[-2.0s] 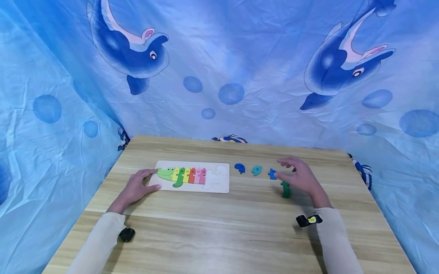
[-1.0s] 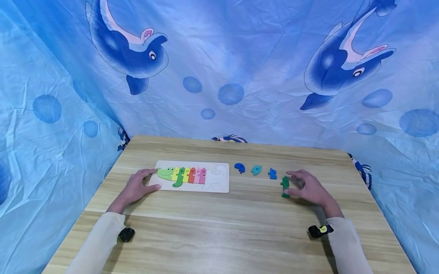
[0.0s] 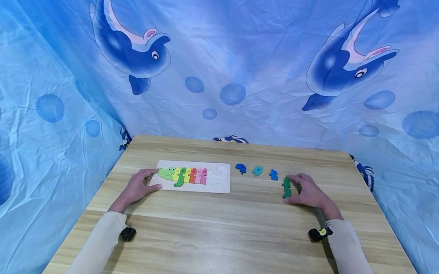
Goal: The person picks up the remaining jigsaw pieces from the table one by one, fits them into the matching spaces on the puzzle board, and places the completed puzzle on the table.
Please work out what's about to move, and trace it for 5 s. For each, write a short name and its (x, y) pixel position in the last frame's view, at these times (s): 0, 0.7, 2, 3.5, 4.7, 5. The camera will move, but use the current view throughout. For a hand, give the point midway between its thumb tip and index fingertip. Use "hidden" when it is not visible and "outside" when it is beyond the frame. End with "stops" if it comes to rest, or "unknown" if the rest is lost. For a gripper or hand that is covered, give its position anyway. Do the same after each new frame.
dark green leg puzzle piece: (287, 188) (286, 187) (261, 175) (234, 171) (213, 174) (210, 176)
right hand: (283, 189) (283, 189) (257, 177) (229, 173) (207, 176) (204, 177)

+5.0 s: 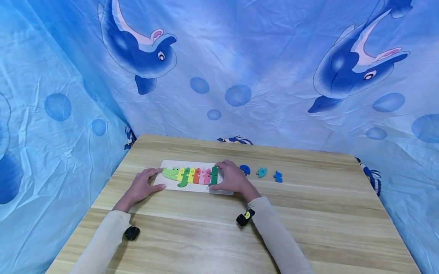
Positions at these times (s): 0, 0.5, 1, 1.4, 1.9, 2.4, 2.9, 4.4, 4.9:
right hand: (208, 178) (207, 180) (206, 181) (206, 182) (206, 182) (212, 175) (231, 167) (278, 178) (277, 178)

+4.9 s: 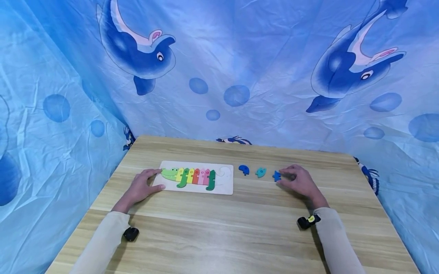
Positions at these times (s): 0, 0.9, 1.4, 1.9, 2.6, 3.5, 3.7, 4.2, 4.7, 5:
medium blue notched puzzle piece: (277, 176) (278, 176) (277, 176) (273, 174) (262, 169) (244, 168) (240, 168) (230, 169) (223, 173) (221, 176)
right hand: (276, 178) (276, 179) (275, 179) (270, 177) (260, 173) (241, 170) (237, 171) (227, 172) (219, 177) (217, 179)

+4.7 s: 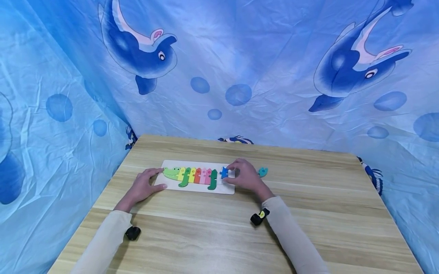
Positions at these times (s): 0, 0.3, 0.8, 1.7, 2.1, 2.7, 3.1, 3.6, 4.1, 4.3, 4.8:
right hand: (220, 176) (218, 178) (216, 181) (215, 182) (217, 178) (234, 170) (250, 168) (258, 170) stops

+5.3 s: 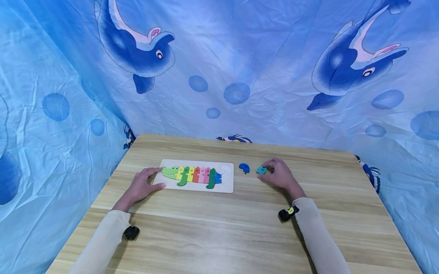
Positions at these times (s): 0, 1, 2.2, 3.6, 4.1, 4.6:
teal puzzle piece: (261, 170) (252, 168) (231, 171) (225, 177) stops
right hand: (257, 172) (247, 170) (225, 174) (220, 179) (220, 179) (223, 175)

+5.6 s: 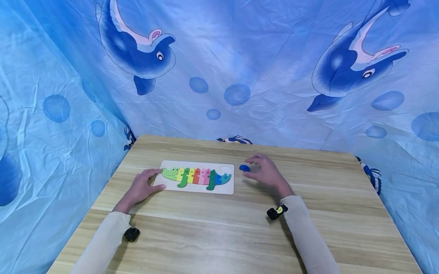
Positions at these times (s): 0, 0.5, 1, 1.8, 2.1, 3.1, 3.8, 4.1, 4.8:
dark blue curved tail puzzle piece: (245, 168) (245, 168) (245, 169) (245, 168) (245, 168) (240, 164) (230, 164) (228, 165) hidden
right hand: (240, 169) (243, 170) (242, 170) (241, 171) (241, 172) (237, 168) (227, 167) (224, 168) unknown

